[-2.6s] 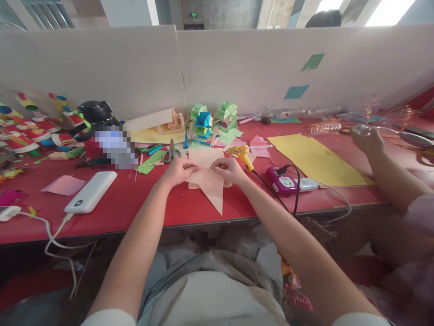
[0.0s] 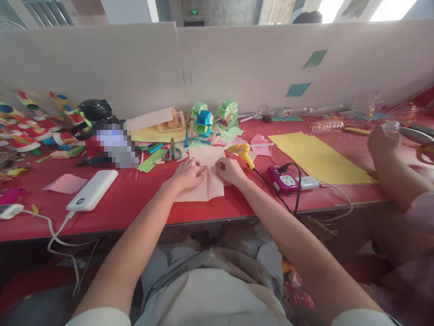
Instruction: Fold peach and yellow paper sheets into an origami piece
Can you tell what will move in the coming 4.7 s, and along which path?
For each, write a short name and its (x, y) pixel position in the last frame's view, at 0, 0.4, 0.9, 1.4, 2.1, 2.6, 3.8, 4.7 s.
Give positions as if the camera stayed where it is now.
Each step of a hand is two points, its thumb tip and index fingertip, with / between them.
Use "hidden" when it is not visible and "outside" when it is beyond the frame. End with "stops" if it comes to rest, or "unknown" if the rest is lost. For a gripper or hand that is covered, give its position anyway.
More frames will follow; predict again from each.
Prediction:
peach paper sheet: (205, 181) (205, 181) (206, 180) (206, 178) (206, 174) (207, 172) stops
left hand: (201, 175)/(208, 168) (202, 175)/(207, 168) (200, 173)/(206, 165) (202, 172)/(205, 170) (200, 168)/(203, 164) (202, 169)/(203, 167) (201, 168)/(202, 162) (201, 168)/(202, 161)
right hand: (218, 169)/(215, 168) (220, 172)/(215, 167) (217, 164)/(219, 158) (219, 168)/(219, 164) stops

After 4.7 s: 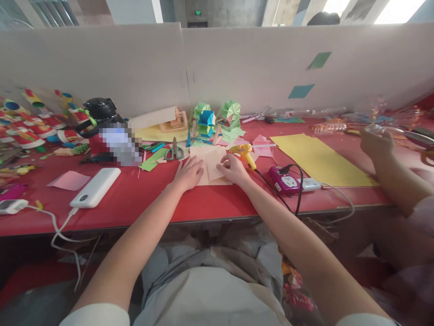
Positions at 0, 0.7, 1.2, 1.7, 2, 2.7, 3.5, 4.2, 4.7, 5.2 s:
peach paper sheet: (209, 168) (208, 168) (209, 167) (210, 166) (210, 166) (205, 161) (205, 161) (200, 156) (197, 151) (203, 155)
left hand: (203, 168)/(204, 161) (201, 167)/(202, 159) (203, 169)/(203, 162) (206, 170)/(203, 162) (206, 171)/(204, 162) (197, 154)/(193, 147) (197, 172)/(191, 163) (200, 159)/(193, 148) (194, 153)/(192, 150) (193, 159)/(195, 154)
right hand: (218, 166)/(223, 164) (217, 167)/(223, 164) (220, 166)/(224, 163) (220, 169)/(224, 165) (223, 170)/(224, 165) (216, 162)/(212, 158) (213, 165)/(211, 164) (208, 156)/(213, 163) (212, 153)/(221, 161) (215, 156)/(214, 156)

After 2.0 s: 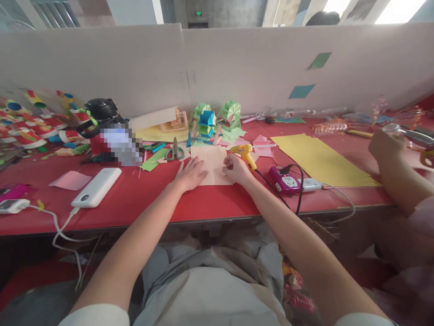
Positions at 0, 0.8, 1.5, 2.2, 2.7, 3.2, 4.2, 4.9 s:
peach paper sheet: (211, 167) (205, 162) (205, 161) (201, 157) (198, 151) (204, 156) (208, 168) (209, 169)
left hand: (207, 171)/(204, 162) (198, 154)/(194, 147) (198, 172)/(192, 163) (201, 159)/(194, 148) (195, 153)/(192, 150) (194, 159)/(195, 154) (208, 160)/(206, 151) (211, 165)/(207, 156)
right hand: (224, 170)/(225, 165) (216, 162)/(213, 159) (214, 165)/(212, 164) (208, 156)/(214, 164) (212, 153)/(222, 162) (216, 156)/(214, 156) (210, 156)/(218, 163) (212, 154)/(216, 160)

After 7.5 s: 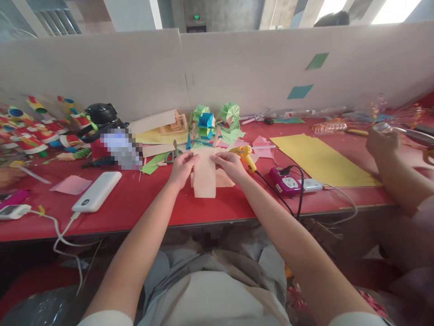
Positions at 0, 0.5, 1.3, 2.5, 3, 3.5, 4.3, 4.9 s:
peach paper sheet: (205, 174) (204, 173) (207, 170) (211, 159) (208, 156) (208, 156) (207, 164) (203, 168)
left hand: (201, 156)/(199, 156) (198, 153)/(196, 161) (204, 157)/(201, 163) (206, 162)/(203, 164) (199, 160)/(196, 160) (202, 165)/(196, 160) (203, 167)/(202, 166) (201, 159)/(197, 164)
right hand: (211, 156)/(214, 164) (211, 155)/(212, 164) (215, 151)/(216, 160) (227, 144)/(223, 149) (224, 145)/(222, 150) (224, 145)/(222, 151) (220, 149)/(218, 156) (214, 152)/(214, 161)

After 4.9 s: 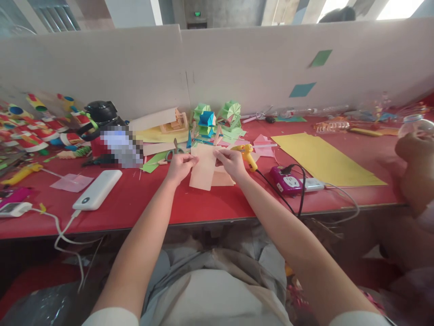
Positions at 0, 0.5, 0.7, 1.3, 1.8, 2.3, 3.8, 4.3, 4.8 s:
peach paper sheet: (204, 167) (202, 170) (202, 171) (204, 170) (211, 159) (213, 156) (205, 168) (207, 164) (207, 168)
right hand: (215, 150)/(215, 159) (212, 153)/(213, 162) (211, 155)/(211, 162) (214, 153)/(213, 160) (225, 145)/(223, 151) (228, 143)/(225, 149) (210, 161)/(209, 161) (217, 164)/(205, 160) (207, 162)/(206, 159)

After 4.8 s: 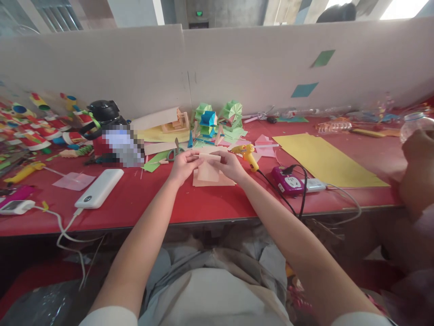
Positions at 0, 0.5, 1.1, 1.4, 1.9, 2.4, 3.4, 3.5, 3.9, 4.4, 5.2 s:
left hand: (206, 160)/(201, 154) (205, 156)/(201, 156) (204, 156)/(201, 159) (206, 159)/(203, 158) (210, 161)/(207, 160) (209, 160)/(206, 159) (212, 164)/(209, 161) (212, 164)/(210, 162) (208, 161)/(204, 161) (203, 159)/(202, 157) (202, 158)/(199, 155)

